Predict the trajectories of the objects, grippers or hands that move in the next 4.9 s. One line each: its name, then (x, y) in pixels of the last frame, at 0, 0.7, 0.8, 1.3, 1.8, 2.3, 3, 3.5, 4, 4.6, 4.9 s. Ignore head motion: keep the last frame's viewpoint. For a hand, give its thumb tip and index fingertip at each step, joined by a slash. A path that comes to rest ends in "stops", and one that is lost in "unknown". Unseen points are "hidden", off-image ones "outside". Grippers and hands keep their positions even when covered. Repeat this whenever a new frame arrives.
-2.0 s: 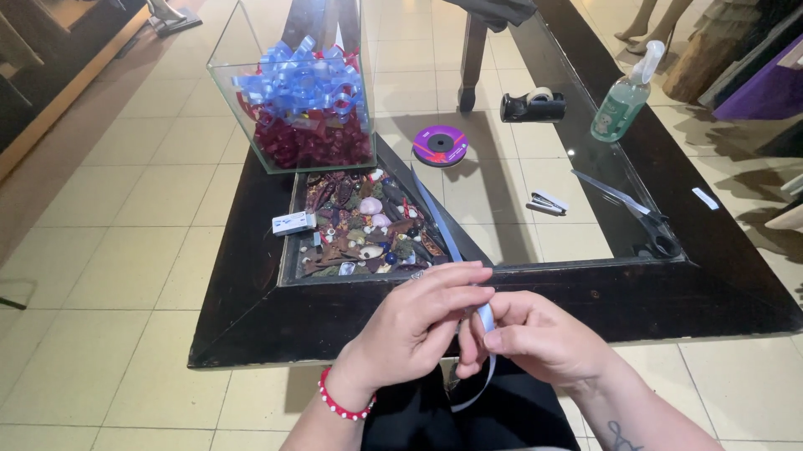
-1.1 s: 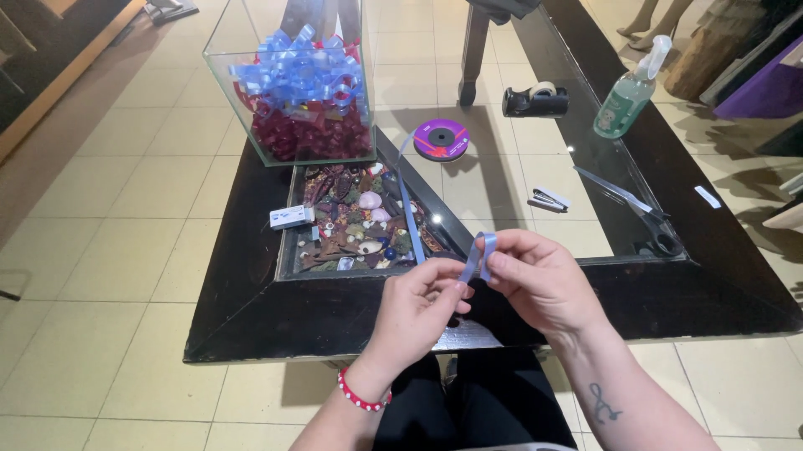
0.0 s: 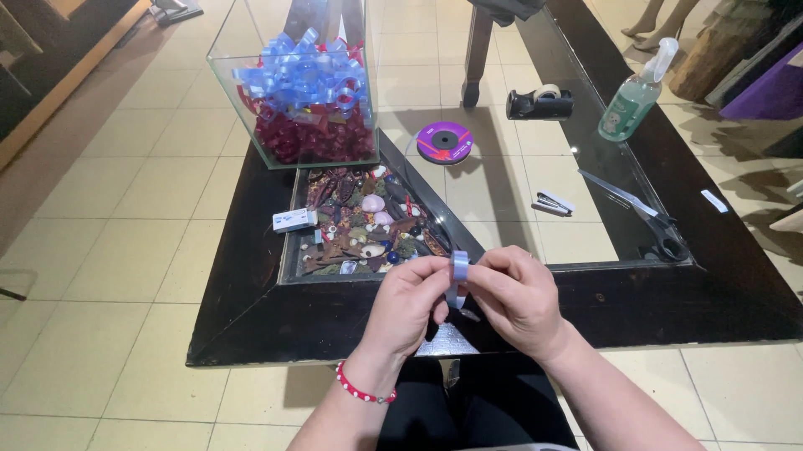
light blue ribbon: (458, 274) (449, 282) (452, 282) (462, 285) (454, 285) (455, 284) (429, 273) (441, 286) (446, 295) (437, 277) (441, 274)
left hand: (452, 271)/(464, 266) (454, 272)/(462, 273) (457, 274)/(465, 277) (462, 276)/(463, 265) (454, 273)/(455, 267) (453, 271)/(452, 267) (431, 260)/(433, 260) (443, 279)/(444, 275) (452, 295)/(454, 287) (440, 276)/(439, 271) (442, 268)/(441, 264)

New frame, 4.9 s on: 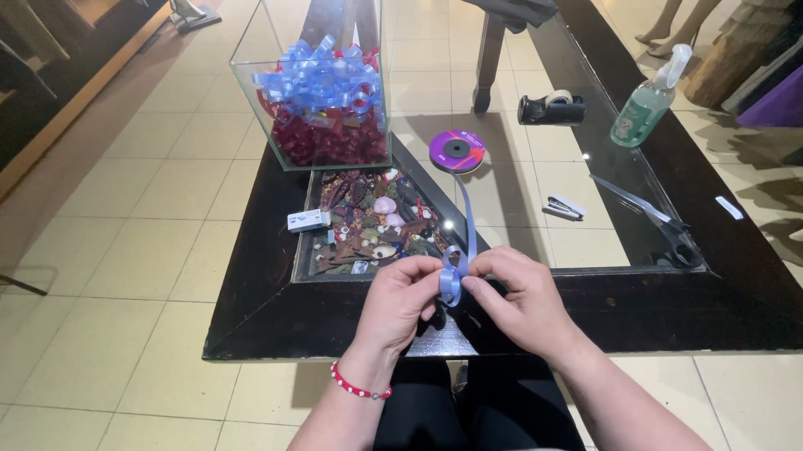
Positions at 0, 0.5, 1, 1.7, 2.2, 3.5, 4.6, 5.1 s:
light blue ribbon: (452, 277) (457, 274) (469, 277) (457, 279) (456, 280) (460, 284) (472, 283) (463, 283)

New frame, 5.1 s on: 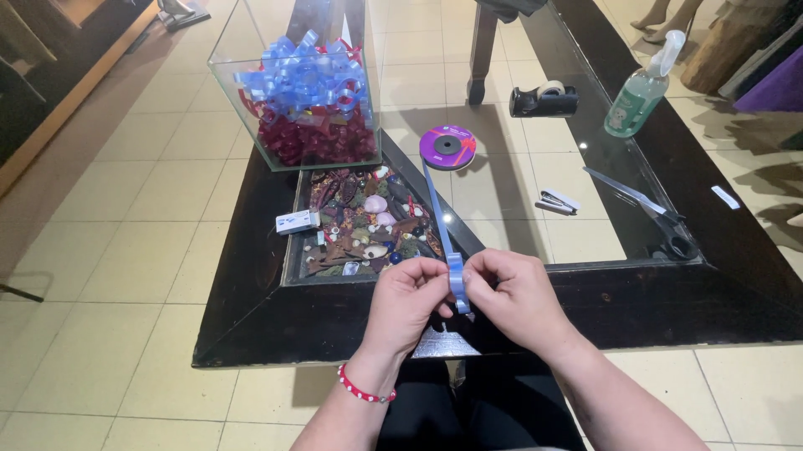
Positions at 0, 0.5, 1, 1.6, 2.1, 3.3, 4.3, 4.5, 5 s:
small white stapler: (557, 202) (557, 202) (557, 202) (557, 202) (557, 202) (553, 201) (490, 265) stops
right hand: (464, 270)/(466, 284) (469, 272)/(464, 283) (463, 271)/(460, 279) (468, 271)/(464, 277) (464, 267)/(463, 277) (548, 212)/(557, 194) (472, 274)/(468, 253) stops

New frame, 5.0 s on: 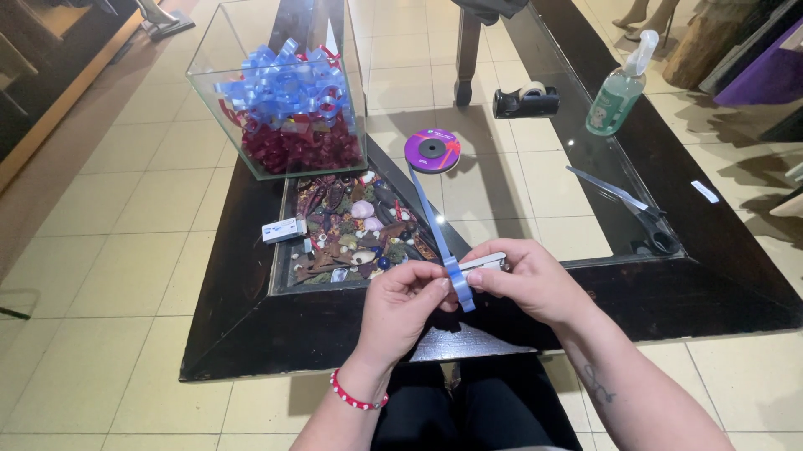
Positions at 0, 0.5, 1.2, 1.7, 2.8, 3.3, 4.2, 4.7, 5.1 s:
light blue ribbon: (458, 282) (454, 279) (451, 286) (448, 290) (447, 323) (439, 308) (439, 283) (433, 278) (440, 275)
small white stapler: (481, 266) (480, 266) (475, 272) (474, 275) (482, 313) (474, 295) (467, 274) (498, 259) (508, 271)
left hand: (450, 283)/(451, 271) (456, 284)/(453, 262) (447, 281)/(444, 271) (446, 286)/(439, 280) (445, 318)/(450, 319) (436, 302)/(439, 296) (444, 285)/(437, 268) (441, 275)/(428, 257) (448, 276)/(436, 257)
right hand: (462, 276)/(457, 261) (461, 275)/(458, 259) (456, 282)/(456, 264) (459, 290)/(458, 256) (470, 325)/(474, 290) (458, 313)/(461, 272) (453, 283)/(453, 261) (487, 269)/(491, 239) (509, 286)/(509, 259)

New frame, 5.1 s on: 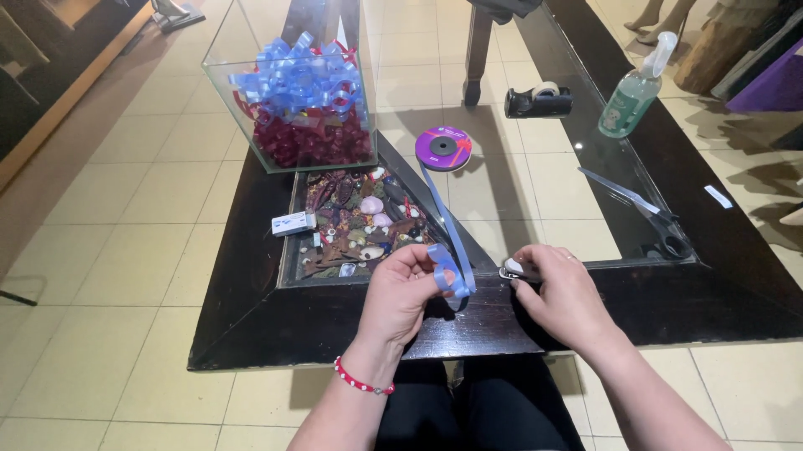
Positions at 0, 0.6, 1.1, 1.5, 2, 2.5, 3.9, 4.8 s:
light blue ribbon: (449, 273) (468, 277) (458, 280) (470, 279) (469, 278) (455, 275) (448, 273) (462, 279)
left hand: (457, 275)/(445, 255) (465, 277)/(461, 263) (467, 273)/(462, 268) (463, 275)/(461, 267) (461, 276)/(460, 268) (459, 268)/(457, 265) (449, 267)/(444, 263) (466, 273)/(462, 268)
right hand: (518, 286)/(518, 260) (470, 274)/(467, 283) (467, 272)/(464, 280) (473, 272)/(465, 279) (472, 271)/(466, 280) (464, 266)/(459, 277) (520, 250)/(517, 240) (522, 268)/(501, 252)

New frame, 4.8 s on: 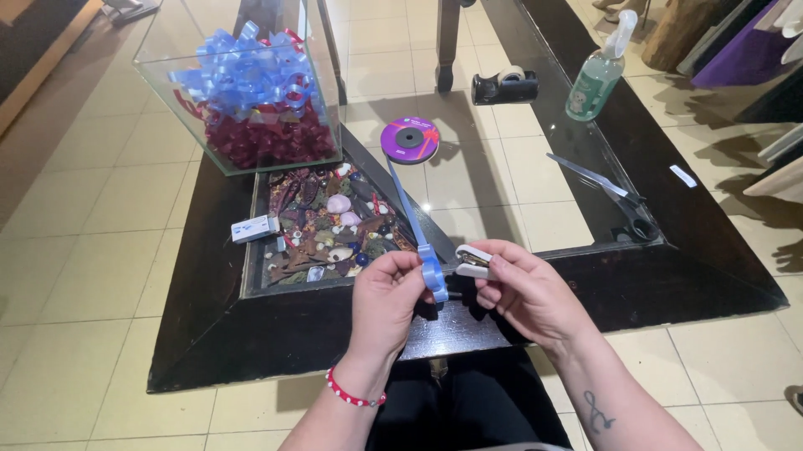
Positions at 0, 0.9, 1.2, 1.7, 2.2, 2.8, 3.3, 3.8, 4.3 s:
light blue ribbon: (432, 273) (438, 277) (441, 280) (449, 275) (441, 279) (438, 274) stops
left hand: (436, 267)/(431, 262) (433, 274)/(434, 263) (436, 274)/(437, 264) (439, 277)/(435, 255) (450, 276)/(448, 263) (447, 273)/(446, 258) (445, 267)/(445, 249) (450, 270)/(447, 255) (445, 267)/(437, 245)
right hand: (491, 258)/(470, 243) (465, 272)/(460, 244) (461, 275)/(458, 246) (462, 264)/(455, 249) (455, 273)/(452, 255) (453, 269)/(451, 251) (452, 265)/(451, 244) stops

